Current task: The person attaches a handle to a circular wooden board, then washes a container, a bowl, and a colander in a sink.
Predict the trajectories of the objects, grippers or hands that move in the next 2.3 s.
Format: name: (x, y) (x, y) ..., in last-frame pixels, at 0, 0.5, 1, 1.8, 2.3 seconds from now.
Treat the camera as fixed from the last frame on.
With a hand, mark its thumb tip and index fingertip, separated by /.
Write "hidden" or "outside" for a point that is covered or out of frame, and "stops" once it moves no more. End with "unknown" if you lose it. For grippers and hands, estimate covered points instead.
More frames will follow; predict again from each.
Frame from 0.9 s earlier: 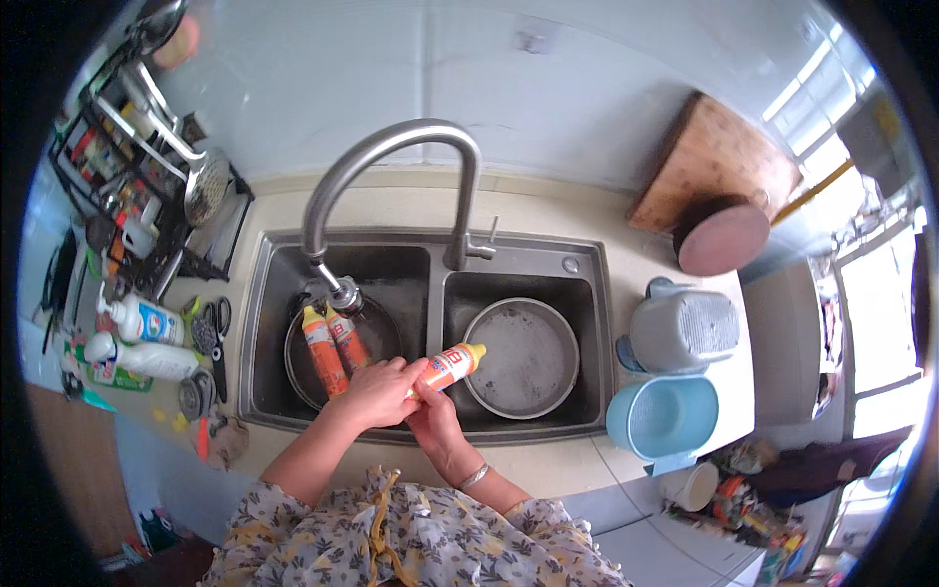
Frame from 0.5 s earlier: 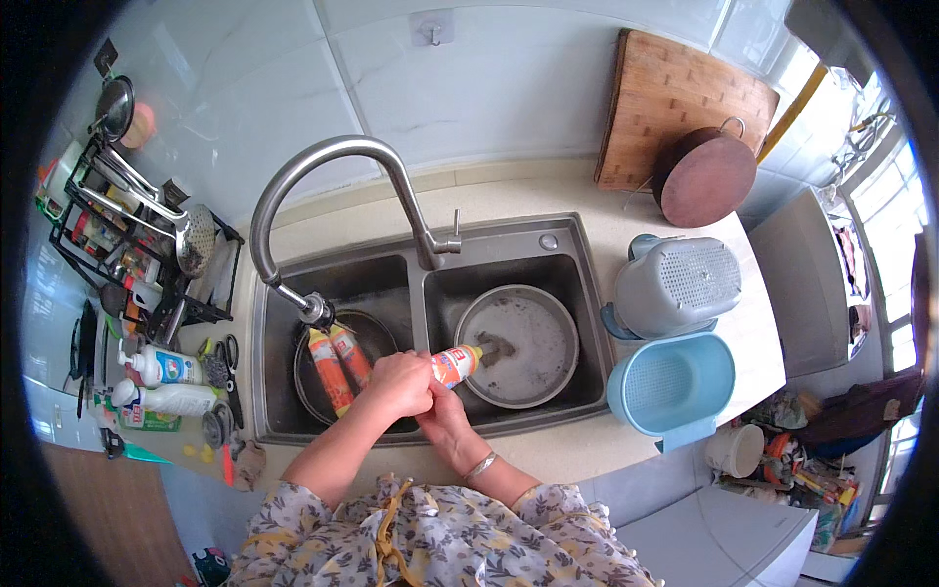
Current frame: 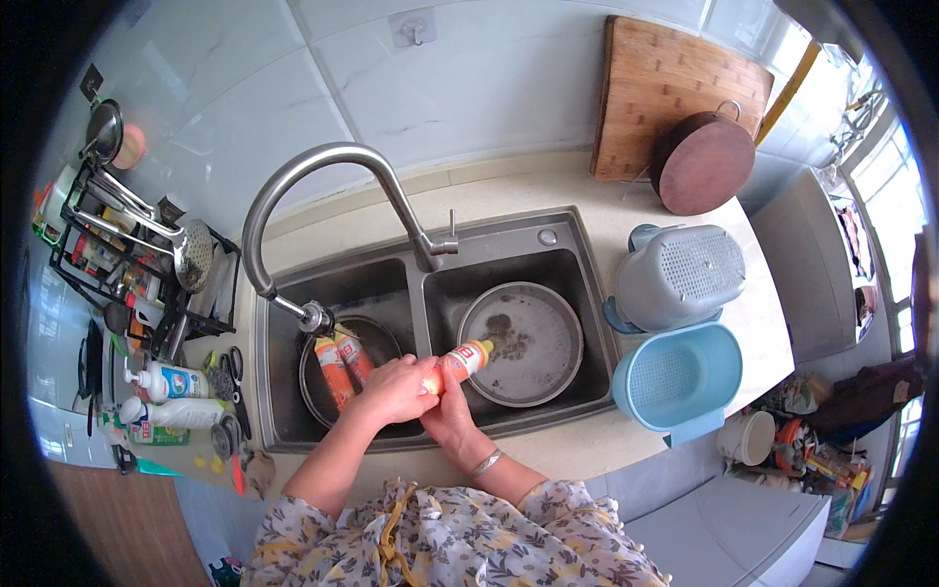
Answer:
orange detergent bottle with yellow cap: (452, 368) (445, 376) (442, 381) (438, 389) (324, 402)
left hand: (434, 399)/(431, 362) (430, 396)/(422, 364) (432, 404)/(420, 374) (430, 406)/(421, 381) (330, 433)/(317, 407)
right hand: (448, 361)/(428, 362) (446, 363)/(425, 365) (456, 362)/(431, 368) (453, 368)/(431, 372) (364, 362)/(352, 381)

